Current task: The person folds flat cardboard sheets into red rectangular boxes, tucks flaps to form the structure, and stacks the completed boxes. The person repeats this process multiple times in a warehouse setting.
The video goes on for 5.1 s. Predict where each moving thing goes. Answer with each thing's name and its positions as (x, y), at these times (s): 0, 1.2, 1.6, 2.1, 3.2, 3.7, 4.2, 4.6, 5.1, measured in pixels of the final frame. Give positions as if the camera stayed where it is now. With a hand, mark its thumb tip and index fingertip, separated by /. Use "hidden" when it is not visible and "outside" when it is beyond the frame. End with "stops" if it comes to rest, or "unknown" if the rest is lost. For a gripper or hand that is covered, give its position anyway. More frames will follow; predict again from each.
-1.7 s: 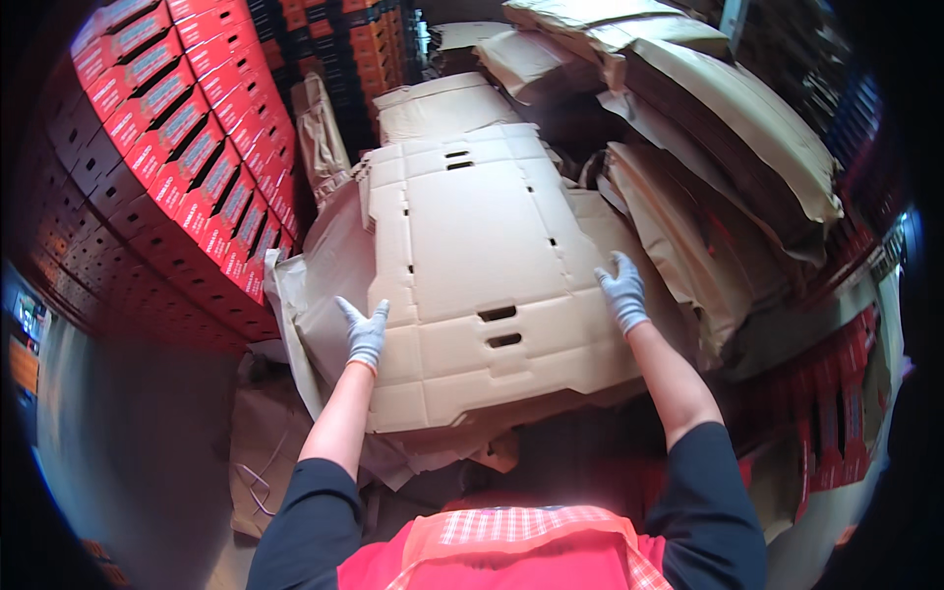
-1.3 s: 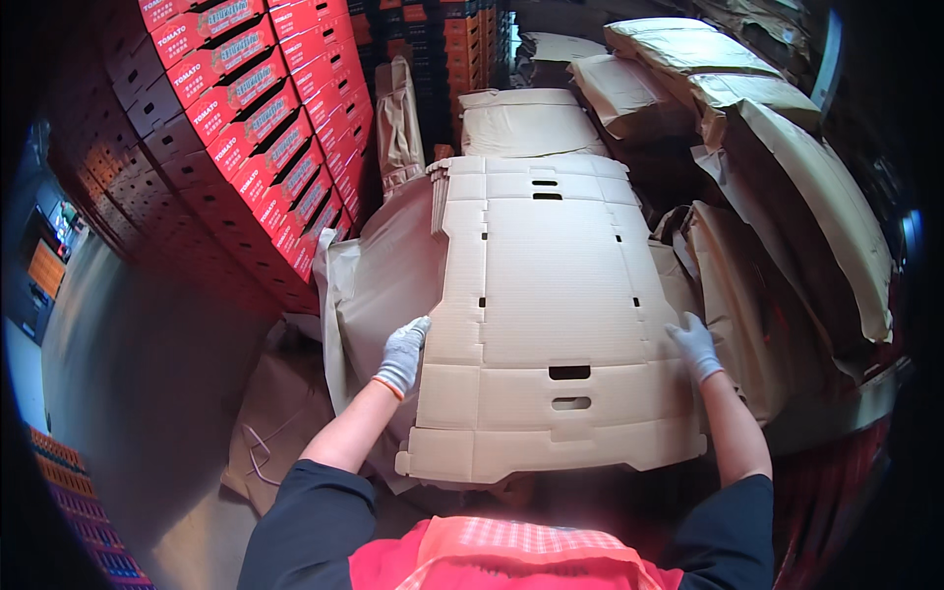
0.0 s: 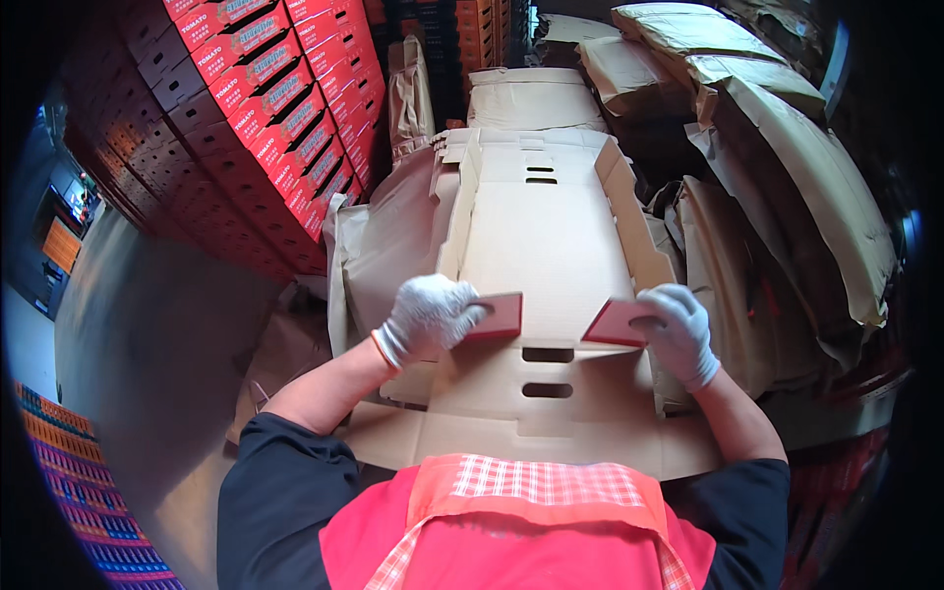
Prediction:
red cardboard tomato box: (543, 273) (602, 230) (479, 274) (496, 255) (486, 276) (536, 226) (621, 220) (611, 216) (584, 220)
left hand: (481, 317)/(466, 310) (517, 342)/(530, 342) (589, 399)/(562, 294) (636, 329)/(597, 243) (563, 224)/(535, 145) (472, 431)/(450, 319) (663, 381)/(687, 289) (688, 376)/(621, 236) (647, 379)/(599, 260)
right hand: (633, 335)/(635, 310) (661, 249)/(646, 176) (577, 209)/(585, 170) (668, 205)/(672, 211) (602, 182)/(602, 178) (672, 212)/(654, 164) (709, 236)/(695, 226) (650, 289)/(662, 272) (530, 202)/(532, 172)

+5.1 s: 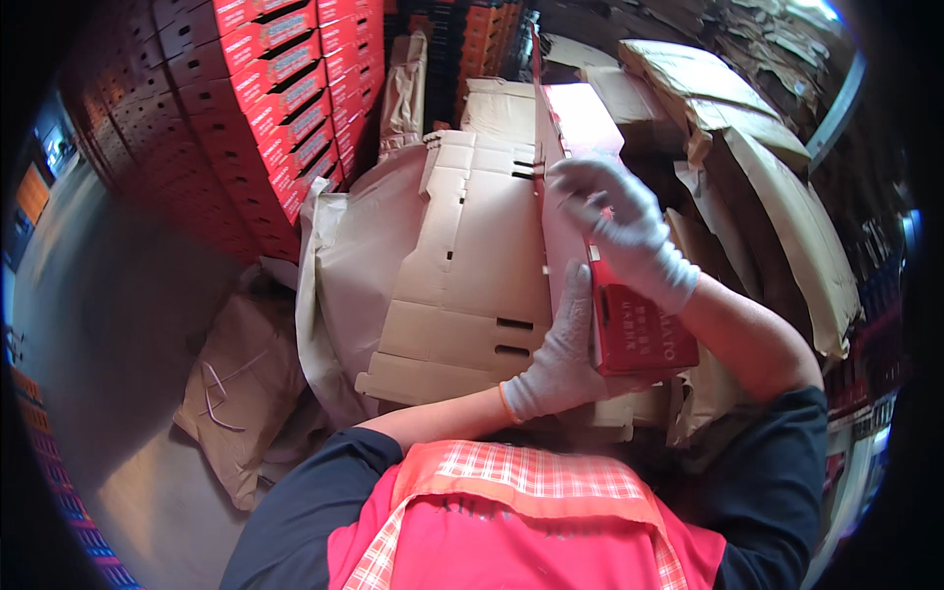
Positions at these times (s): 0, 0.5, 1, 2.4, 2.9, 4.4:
red cardboard tomato box: (605, 236) (485, 207) (546, 295) (610, 243) (514, 275) (543, 258)
left hand: (642, 387)/(607, 274) (529, 434)/(551, 389) (434, 342)/(452, 327) (527, 362)/(543, 362) (621, 341)/(588, 243) (529, 418)/(546, 307)
right hand: (563, 211)/(562, 184) (573, 265)/(580, 258) (575, 411)/(564, 364) (691, 282)/(680, 208) (622, 215)/(642, 188) (567, 337)/(566, 339)

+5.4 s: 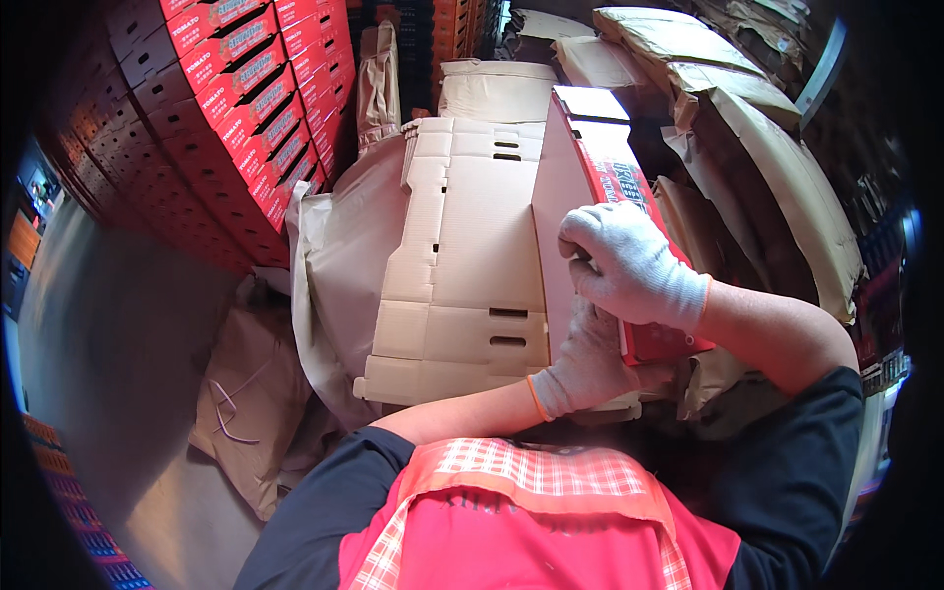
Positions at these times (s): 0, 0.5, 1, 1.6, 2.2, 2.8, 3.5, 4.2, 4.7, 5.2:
red cardboard tomato box: (605, 221) (459, 277) (720, 426) (729, 572) (711, 576) hidden hidden hidden hidden hidden
red cardboard tomato box: (494, 236) (494, 236) (494, 236) (494, 236) (494, 236) (497, 242) (516, 273) (524, 291) (543, 385) (525, 288)
left hand: (660, 382)/(642, 274) (405, 382)/(369, 329) (491, 407)/(499, 406) (603, 588)/(618, 583) (482, 409)/(484, 364) (421, 265)/(404, 267) (453, 299)/(441, 288) (430, 369)/(435, 357) (515, 433)/(492, 429) (454, 323)/(424, 296)
right hand: (574, 263)/(570, 244) (485, 390)/(473, 318) (601, 507)/(659, 454) outside/(705, 583) (572, 518)/(580, 491) (602, 278)/(629, 267) (613, 291)/(607, 280) (626, 339)/(615, 330) (633, 429)/(607, 413) (593, 297)/(594, 278)

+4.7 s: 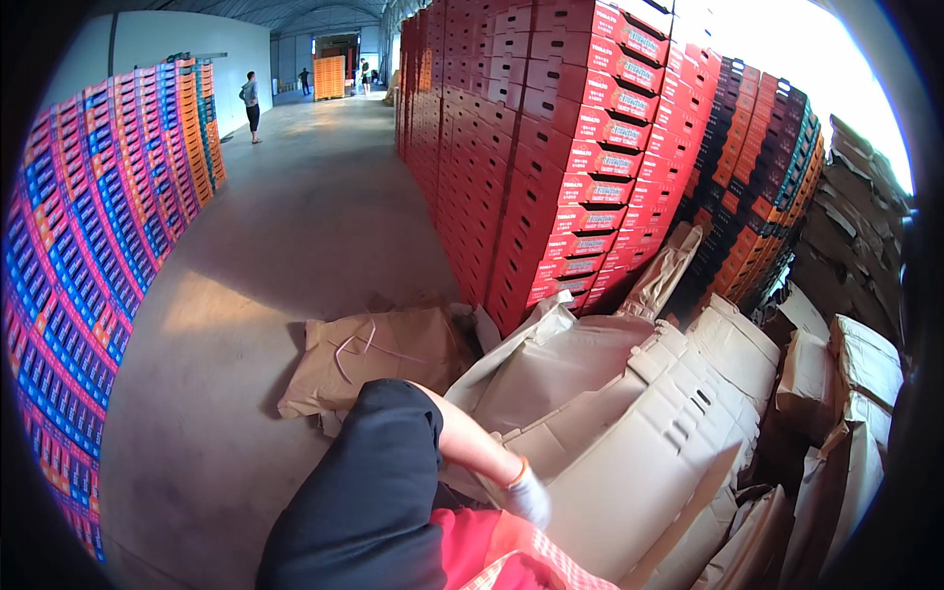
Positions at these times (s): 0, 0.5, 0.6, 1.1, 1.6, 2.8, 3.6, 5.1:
red cardboard tomato box: (634, 487) (643, 473) (646, 474) (649, 438) (634, 421) (627, 415) (682, 438) (689, 408)
left hand: (543, 545)/(529, 534) (577, 463)/(577, 432) (587, 463)/(587, 442) (621, 549)/(625, 556) (684, 523)/(702, 455) (730, 434)/(732, 396) (607, 555)/(691, 498) (663, 528)/(682, 490)
right hand: outside (661, 535)/(674, 527) (669, 535)/(674, 526) (706, 514)/(719, 463) (718, 436)/(730, 422) (685, 466)/(702, 447) (688, 506)/(686, 490) (697, 375)/(694, 377)

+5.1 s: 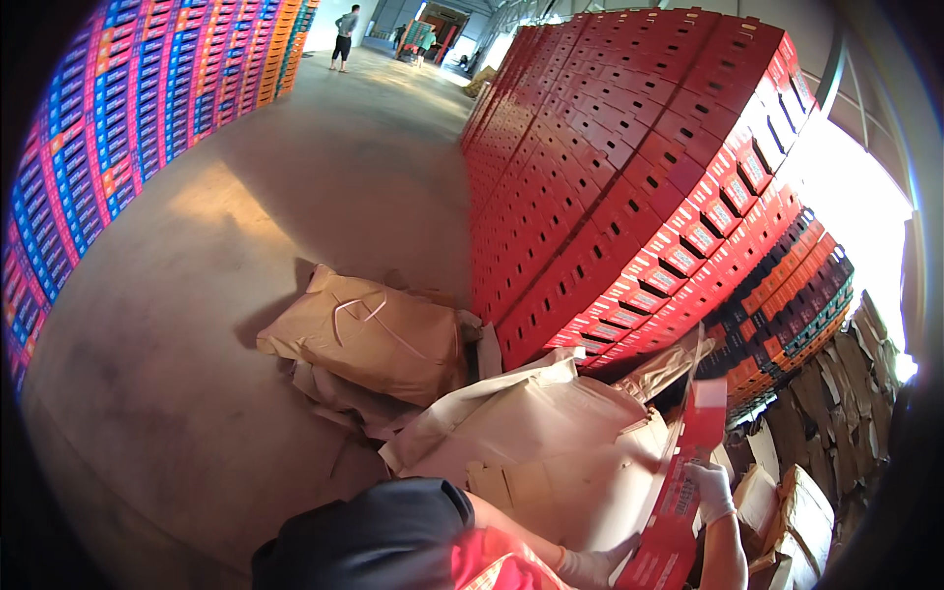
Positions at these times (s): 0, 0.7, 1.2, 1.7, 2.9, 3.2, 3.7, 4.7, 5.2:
red cardboard tomato box: (676, 494) (592, 541) (613, 546) (605, 515) (604, 486) (607, 487) (601, 485) (668, 538) (689, 532)
left hand: (623, 588)/(641, 561) (521, 493)/(549, 507) (523, 558)/(542, 549) (561, 485)/(567, 465) (649, 573)/(670, 521) (653, 564)/(674, 511) (648, 567)/(661, 524) (620, 588)/(674, 554) outside/(695, 536)
right hand: (688, 470)/(684, 471) outside outside (603, 576)/(627, 569) (689, 514)/(702, 506) (705, 523)/(715, 520) (688, 520)/(687, 530) (652, 586)/(650, 582) (677, 564)/(687, 567)

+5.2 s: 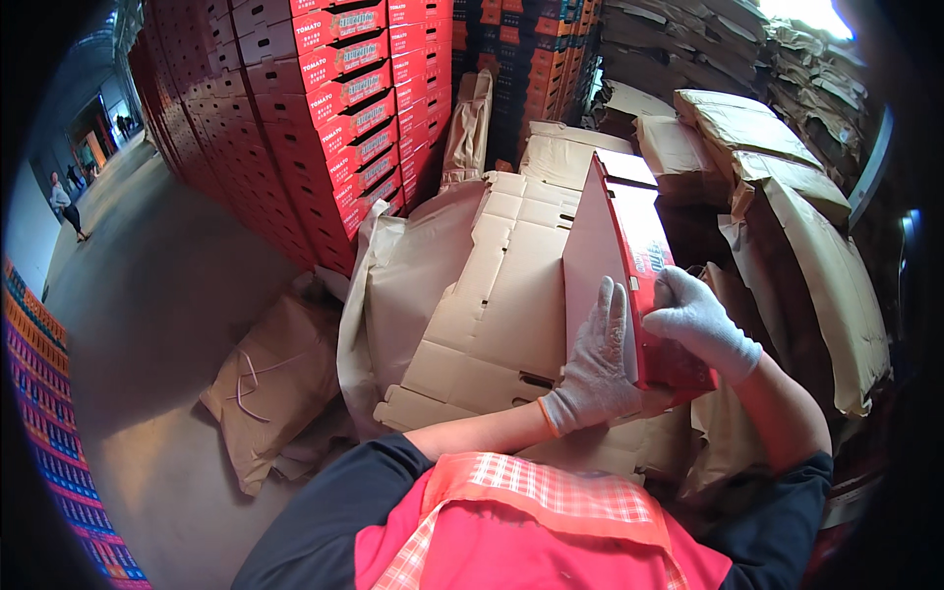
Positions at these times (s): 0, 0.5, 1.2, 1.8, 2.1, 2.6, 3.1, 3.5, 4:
red cardboard tomato box: (619, 280) (585, 269) (479, 303) (473, 309) (472, 306) (471, 308) (475, 303) (489, 302) (523, 311)
left hand: (671, 399)/(631, 280) (621, 391)/(612, 318) (355, 549)/(354, 552) (370, 444)/(367, 442) (379, 481)/(380, 478) (353, 488)/(352, 487) (342, 532)/(343, 530) (314, 535)/(317, 535) (280, 508)/(280, 508)
right hand: (645, 324)/(661, 313) (532, 308)/(516, 290) (489, 394)/(484, 349) (481, 388)/(479, 354) (487, 398)/(487, 354) (490, 388)/(490, 350) (490, 378)/(491, 341) (501, 378)/(511, 332) (523, 383)/(537, 338)

